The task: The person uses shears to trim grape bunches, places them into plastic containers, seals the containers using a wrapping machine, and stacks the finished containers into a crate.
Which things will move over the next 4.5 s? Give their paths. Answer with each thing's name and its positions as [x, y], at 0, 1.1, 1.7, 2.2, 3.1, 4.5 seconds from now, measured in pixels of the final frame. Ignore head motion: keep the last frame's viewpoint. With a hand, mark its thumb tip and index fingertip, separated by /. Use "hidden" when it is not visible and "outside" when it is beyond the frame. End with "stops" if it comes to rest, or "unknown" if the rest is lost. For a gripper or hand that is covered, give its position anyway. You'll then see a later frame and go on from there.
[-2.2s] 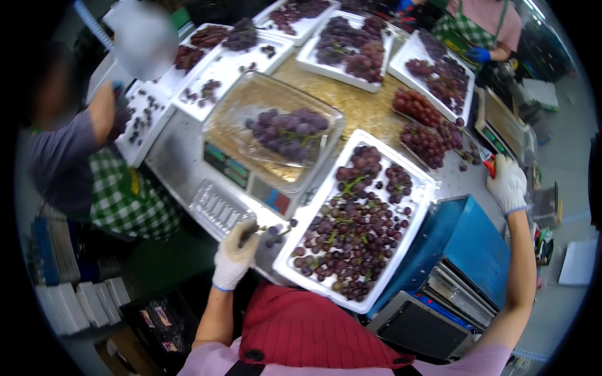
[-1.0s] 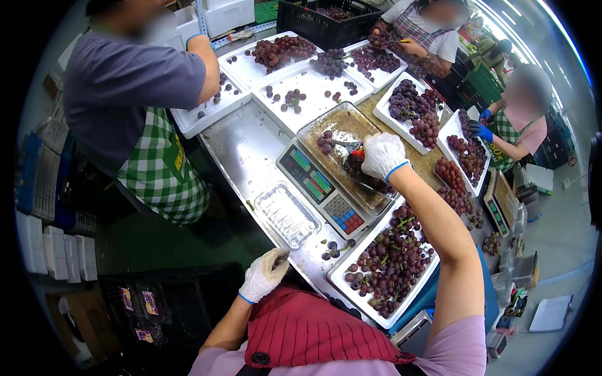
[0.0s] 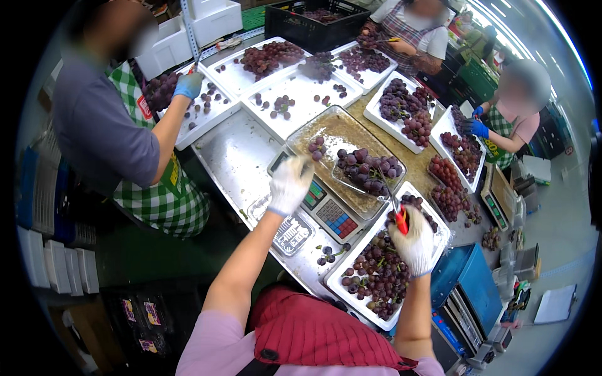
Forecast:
red-handled shears: [398, 214] [401, 311] [391, 306] [383, 298] [408, 284] [416, 282]
small purple grape sprig: [317, 148] [353, 256] [324, 252] [324, 242] stops
left hand: [311, 169]/[307, 162] [348, 255]/[346, 252] [319, 245]/[312, 245] [309, 237]/[302, 235] [401, 248]/[398, 244] [403, 245]/[399, 243]
right hand: [395, 226]/[404, 212] [393, 318]/[404, 306] [388, 311]/[392, 304] [378, 306]/[384, 296] [401, 287]/[400, 284] [411, 281]/[411, 277]

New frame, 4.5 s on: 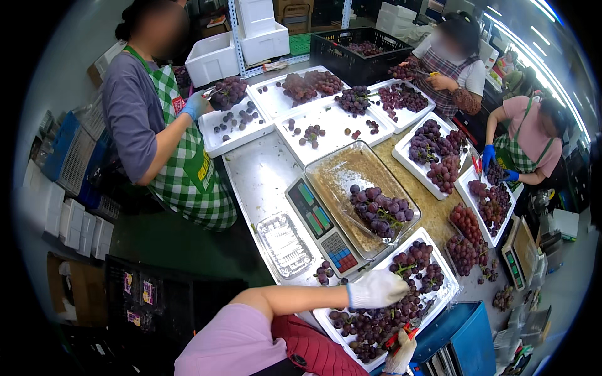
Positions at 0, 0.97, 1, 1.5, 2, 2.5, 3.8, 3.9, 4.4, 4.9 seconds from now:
red-handled shears: [406, 332] [400, 326] [401, 326] [398, 324] [393, 337] [387, 348] [378, 325] [376, 324] [414, 342] [415, 341]
small red-green grape sprig: [312, 135] [313, 135] [312, 135] [297, 128] [330, 151] hidden [388, 290] [397, 293] hidden hidden
left hand: [400, 292]/[397, 289] [311, 136]/[309, 135] [309, 133]/[308, 132] [301, 121]/[301, 122] [326, 139]/[326, 137] [350, 302]/[349, 299] [384, 281]/[380, 279] [397, 283]/[394, 280] [422, 284]/[420, 284] [428, 280]/[426, 281]
right hand: [401, 330]/[403, 326] [391, 323]/[397, 317] [391, 323]/[396, 317] [389, 325]/[393, 324] [382, 337]/[385, 333] [375, 349]/[377, 345] [374, 325]/[384, 320] [369, 327]/[380, 322] [403, 341]/[409, 336] [403, 342]/[410, 336]

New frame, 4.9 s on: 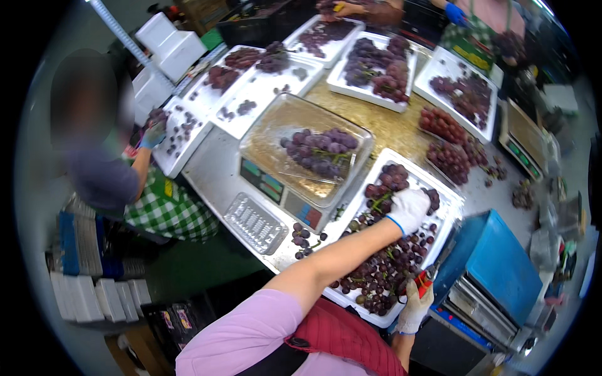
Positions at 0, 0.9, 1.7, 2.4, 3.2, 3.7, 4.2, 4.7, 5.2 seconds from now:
red-handled shears: [425, 277] [411, 288] [405, 286] [506, 208] [489, 159] [490, 157] [489, 156] [492, 156] [510, 193]
small dark purple grape bunch: [428, 199] [402, 202] [414, 197] stops
left hand: [416, 203]/[416, 205] [384, 211]/[385, 215] [409, 204]/[399, 203] [410, 232]/[399, 231] [395, 255]/[392, 252] [393, 259]/[393, 254] [392, 259]/[390, 254] [392, 259]/[388, 256] [399, 238]/[402, 224]
right hand: [410, 282]/[418, 273] [396, 292]/[406, 281] [391, 291]/[400, 283] [501, 221]/[507, 218] [489, 170]/[493, 176] [489, 164]/[497, 166] [491, 162]/[498, 163] [498, 166]/[502, 165] [515, 208]/[521, 202]

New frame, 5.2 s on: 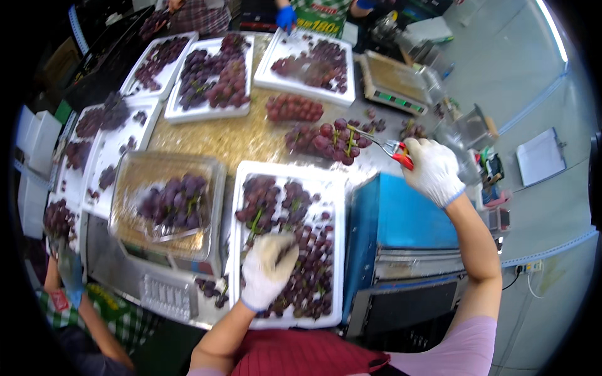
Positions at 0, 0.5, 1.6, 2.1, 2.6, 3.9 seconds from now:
red-handled shears: [395, 152] [331, 302] [337, 306] [338, 318] [337, 319] [341, 313]
reddish grape bunch: [340, 142] [278, 296] [287, 296] [289, 295] [289, 297] [283, 288]
left hand: [291, 252]/[287, 238] [276, 311]/[248, 274] [286, 307]/[271, 285] [287, 307]/[273, 287] [289, 308]/[276, 289] [277, 299]/[263, 278]
right hand: [407, 164]/[412, 155] [351, 310]/[352, 300] [348, 317]/[354, 306] [341, 329]/[349, 320] [337, 331]/[345, 321] [344, 322]/[357, 315]

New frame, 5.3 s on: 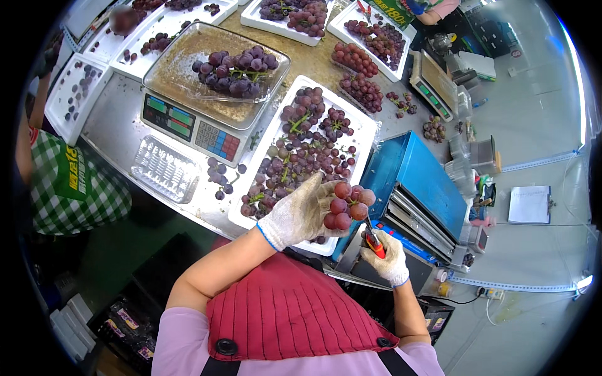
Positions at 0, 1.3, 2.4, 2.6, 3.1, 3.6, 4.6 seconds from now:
red-handled shears: [373, 241] [346, 234] [329, 236] [320, 218] [316, 220] stops
reddish grape bunch: [347, 206] [302, 204] [293, 201] [285, 198] [274, 194] [254, 166] [211, 99]
left hand: [316, 170]/[344, 189] [293, 188]/[302, 186] [270, 174]/[294, 177] [262, 173]/[283, 175] [251, 172]/[274, 173] [223, 149]/[249, 141] [176, 116]/[192, 108]
right hand: [361, 255]/[367, 232] [353, 250]/[361, 233] [323, 246]/[337, 231] [313, 226]/[333, 212] [303, 202]/[300, 193] [267, 171]/[267, 163] [219, 101]/[224, 95]

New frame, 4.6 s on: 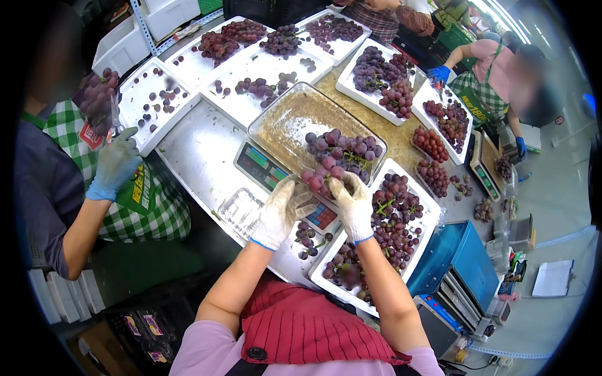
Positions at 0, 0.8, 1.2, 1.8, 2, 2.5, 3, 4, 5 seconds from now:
clear plastic container of purple grapes: [345, 156] [345, 156] [345, 156] [345, 156] [345, 156] [345, 156] [338, 157] [339, 155] [479, 267]
reddish grape bunch: [323, 176] [315, 151] [318, 153] [320, 154] [320, 154] [320, 154] [316, 157] [314, 155] [472, 264]
left hand: [287, 183]/[300, 177] [299, 166]/[294, 150] [306, 174]/[297, 150] [199, 133]/[195, 123] [212, 135]/[210, 124] [283, 151]/[285, 142] [295, 149]/[298, 146] [298, 145]/[299, 136] [464, 251]/[463, 241]
right hand: [332, 182]/[334, 174] [319, 161]/[327, 152] [327, 162]/[339, 145] [395, 180]/[405, 168] [397, 187]/[406, 175] [381, 176]/[378, 171] [370, 172]/[369, 171] [371, 171]/[371, 167] [479, 273]/[476, 274]

